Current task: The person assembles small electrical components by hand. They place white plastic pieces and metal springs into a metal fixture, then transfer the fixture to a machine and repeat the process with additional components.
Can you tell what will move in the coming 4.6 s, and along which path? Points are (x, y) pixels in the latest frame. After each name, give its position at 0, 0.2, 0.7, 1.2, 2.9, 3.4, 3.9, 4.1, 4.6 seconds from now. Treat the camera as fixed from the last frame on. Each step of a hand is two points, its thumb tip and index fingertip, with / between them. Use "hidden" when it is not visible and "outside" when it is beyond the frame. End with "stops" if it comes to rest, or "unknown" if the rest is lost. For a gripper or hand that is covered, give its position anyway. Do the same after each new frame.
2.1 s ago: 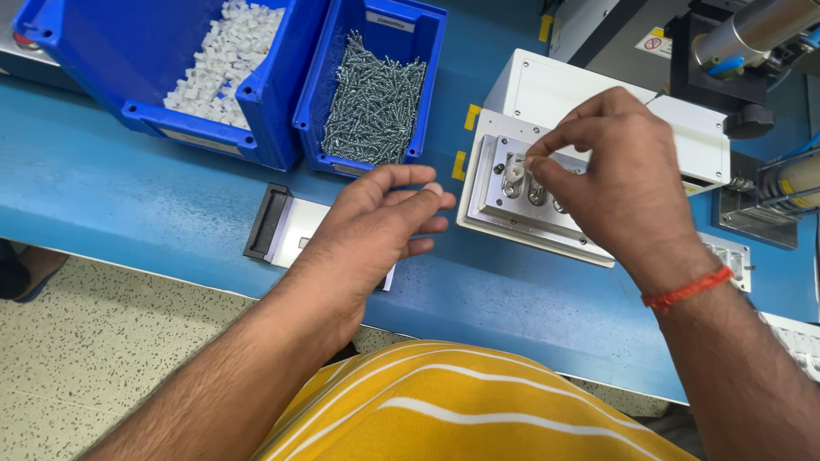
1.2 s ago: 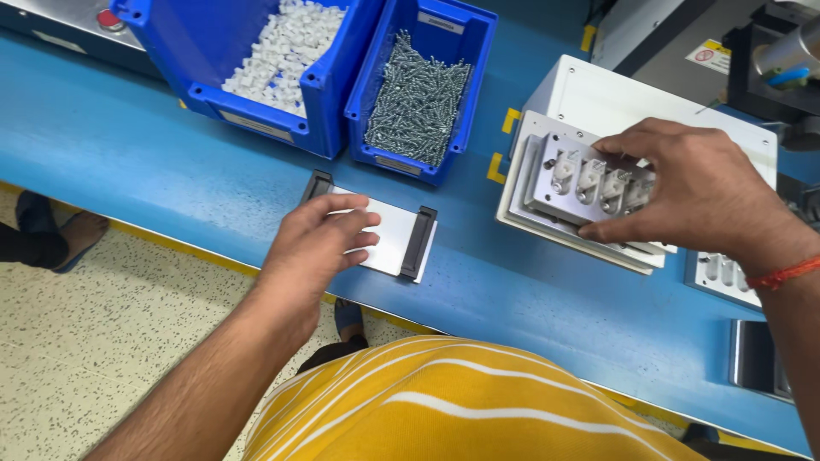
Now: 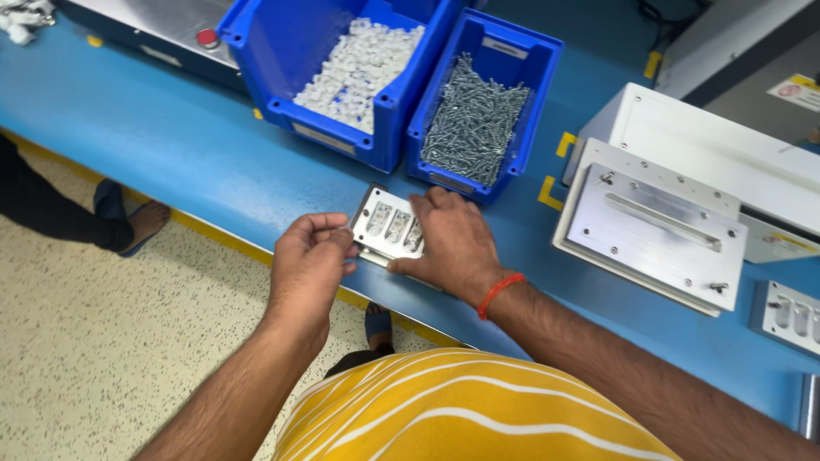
five-slot metal fixture plate: hidden hidden outside outside (681, 231) stops
handful of small white plastic pieces: hidden hidden hidden hidden hidden hidden hidden (371, 115) (365, 81)
left hand: (345, 234)/(347, 222) (373, 220)/(375, 210) (512, 259)/(505, 235) (584, 311)/(570, 211) (550, 345)/(535, 280) (336, 93)/(335, 82) (399, 130)/(394, 92) (394, 104)/(400, 112) (362, 55)/(379, 58)
right hand: (392, 270)/(411, 203) (478, 314)/(483, 290) (819, 445)/outside (808, 407)/outside outside (806, 248)/(796, 240) (532, 391)/(538, 368) (520, 371)/(522, 349) (519, 328)/(519, 306)

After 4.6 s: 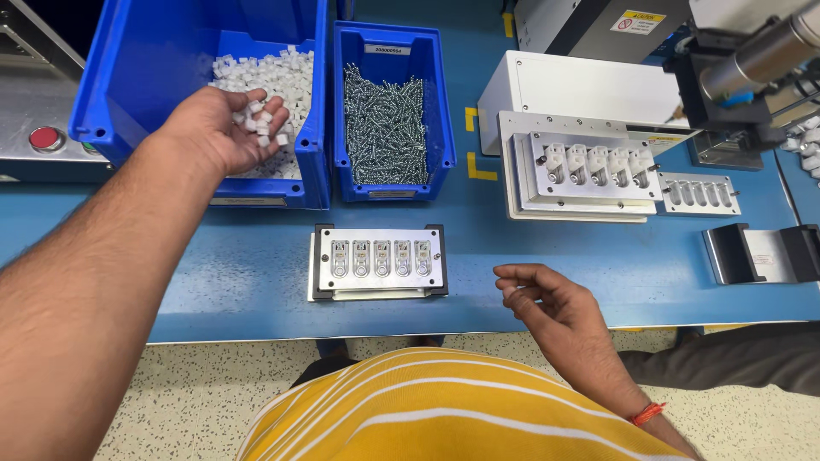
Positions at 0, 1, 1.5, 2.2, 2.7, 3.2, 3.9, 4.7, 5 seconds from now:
handful of small white plastic pieces: (259, 122) (236, 113) (377, 197) (374, 247) (351, 280) (352, 277) (371, 265) (344, 270) (346, 271)
left hand: (246, 96)/(264, 93) (230, 74)/(258, 89) (374, 138)/(386, 216) (374, 201)/(402, 228) (358, 250)/(377, 257) (366, 248)/(385, 247) (391, 228)/(401, 231) (334, 228)/(360, 244) (347, 226)/(371, 238)
right hand: (509, 297)/(498, 277) (492, 247)/(476, 228) (444, 174)/(412, 156) (450, 216)/(447, 205) (435, 245)/(432, 241) (428, 244)/(433, 242) (411, 235)/(406, 224) (410, 244)/(413, 240) (410, 244)/(412, 237)

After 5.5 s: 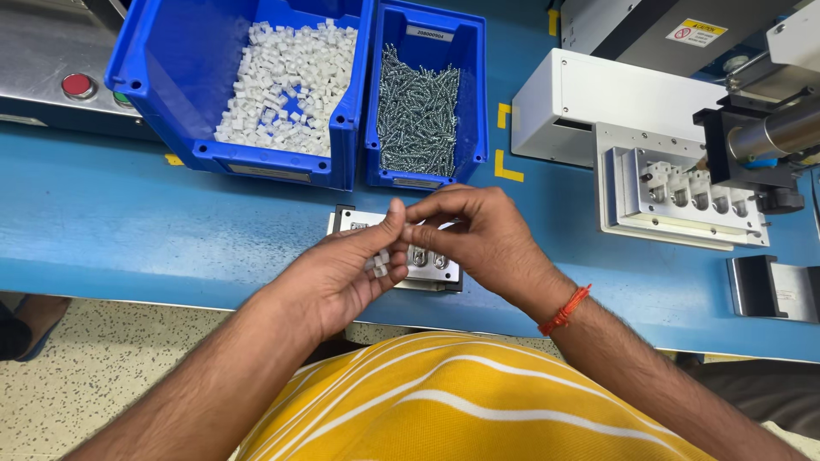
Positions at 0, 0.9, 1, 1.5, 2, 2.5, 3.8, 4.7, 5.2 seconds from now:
handful of small white plastic pieces: (379, 262) (344, 268) (342, 268) (358, 255) (330, 237) (312, 257) (265, 137) hidden hidden
left hand: (394, 205)/(402, 235) (351, 228)/(371, 235) (349, 226)/(370, 231) (372, 218)/(386, 215) (333, 212)/(354, 212) (318, 215)/(336, 219) (267, 89)/(282, 93) (310, 247)/(313, 239) (363, 255)/(357, 220)
right hand: (411, 235)/(404, 219) (408, 233)/(411, 231) (409, 233)/(412, 230) (389, 232)/(376, 211) (401, 227)/(401, 225) (388, 229)/(392, 230) (384, 226)/(382, 221) (367, 227)/(374, 225) (379, 250)/(385, 220)

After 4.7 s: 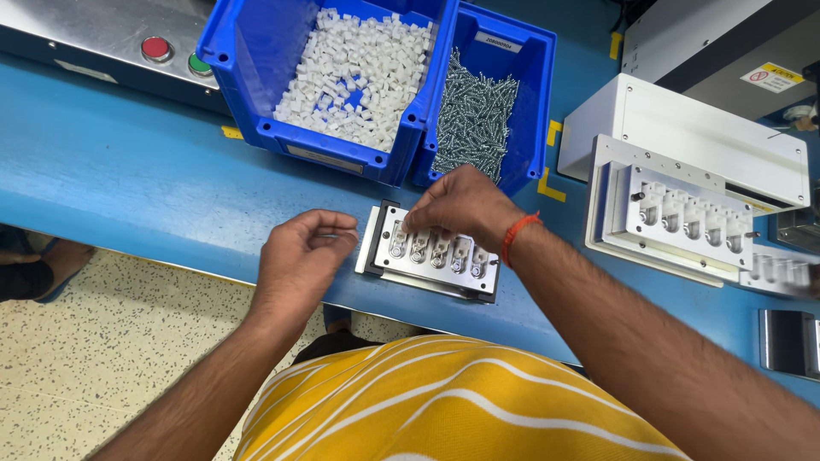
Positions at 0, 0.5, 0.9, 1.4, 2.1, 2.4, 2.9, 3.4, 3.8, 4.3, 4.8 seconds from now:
five-slot metal fixture plate: (438, 252) (438, 252) (438, 252) (438, 252) (438, 252) (438, 252) (438, 252) (437, 252) (437, 251) (548, 324) outside
white plastic and metal assembled components: (400, 241) (400, 234) (395, 204) (411, 234) (430, 212) (382, 212) (75, 168) hidden hidden hidden hidden
white plastic and metal assembled components: (420, 245) (423, 239) (495, 223) (500, 236) (529, 172) hidden hidden hidden hidden hidden hidden
left hand: (352, 238)/(355, 230) (399, 252)/(398, 218) (390, 204)/(393, 195) (432, 234)/(433, 220) (427, 200)/(443, 200) (384, 176)/(416, 174) (54, 166)/(87, 143) (2, 139)/(37, 140) (374, 229)/(368, 214) (345, 210)/(347, 215) (639, 254)/(656, 205)
right hand: (407, 226)/(413, 225) (415, 251)/(425, 222) (488, 221)/(487, 204) (481, 253)/(496, 232) (506, 190)/(511, 166) (389, 233)/(376, 188) (451, 265)/(453, 210) (460, 283)/(469, 230) (437, 292)/(441, 211) (546, 362)/(557, 285) (769, 330)/(786, 277)

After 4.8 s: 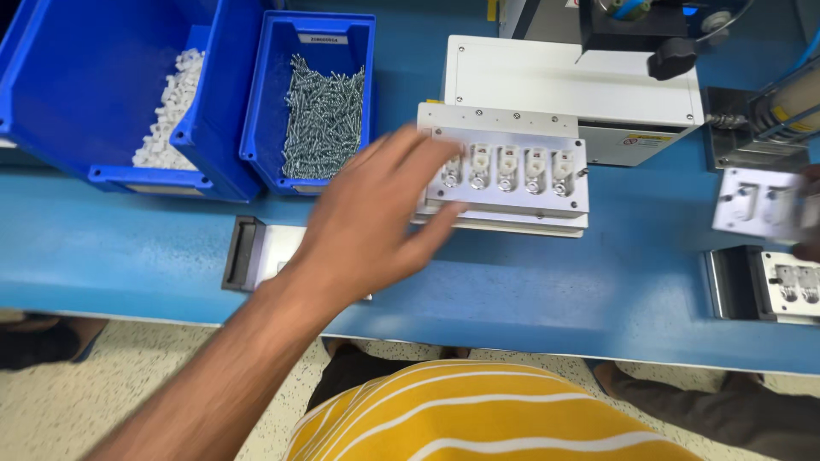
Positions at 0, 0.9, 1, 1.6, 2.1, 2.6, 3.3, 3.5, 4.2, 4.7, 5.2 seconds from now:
five-slot metal fixture plate: (507, 172) (478, 113) (423, 115) (287, 258) (295, 256) stops
five-slot metal fixture plate: (797, 286) (798, 287) (795, 285) (817, 235) (526, 175) (506, 167) stops
small bunch of metal screws: hidden hidden hidden hidden hidden hidden hidden hidden hidden (333, 111) (327, 145)
left hand: (448, 218)/(446, 161) (476, 186)/(478, 62) (424, 190)/(427, 49) (281, 305)/(299, 224) (300, 301)/(312, 219) (295, 293)/(310, 219) (412, 313)/(390, 281) (371, 296)/(361, 271) (355, 171)/(354, 142) (333, 118)/(343, 111) (319, 144)/(341, 118)
right hand: (746, 272)/(756, 207) (730, 326)/(746, 271) (728, 337)/(745, 283) (765, 296)/(784, 218) (543, 230)/(537, 130) (516, 221)/(500, 123) outside outside (549, 361)/(546, 340) (448, 344)/(451, 319) (338, 230)/(343, 210)

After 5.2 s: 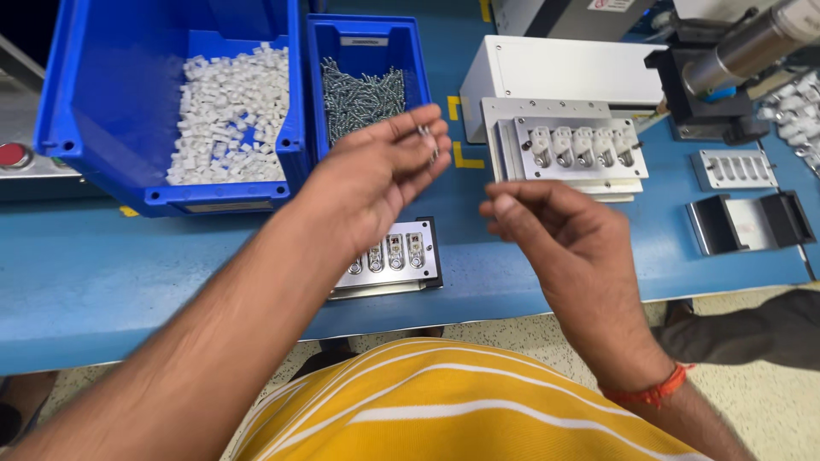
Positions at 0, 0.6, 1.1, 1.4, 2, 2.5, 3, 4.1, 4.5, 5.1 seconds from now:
small bunch of metal screws: (428, 141) (430, 186) (407, 187) (342, 224) (353, 252) (391, 245) (338, 249) (366, 254) (360, 249) hidden
left hand: (428, 140)/(436, 116) (451, 189)/(430, 163) (424, 195)/(409, 165) (339, 214)/(340, 199) (349, 252)/(355, 233) (384, 256)/(395, 223) (329, 252)/(328, 224) (353, 258)/(353, 227) (366, 253)/(358, 209) (357, 212)/(367, 196)
right hand: (502, 208)/(488, 193) (451, 182)/(450, 170) (437, 193)/(432, 182) (432, 219)/(431, 209) (412, 241)/(406, 218) (406, 260)/(402, 250) (410, 239)/(410, 224) (385, 252)/(378, 230) (395, 241)/(392, 229) (381, 244)/(394, 224)

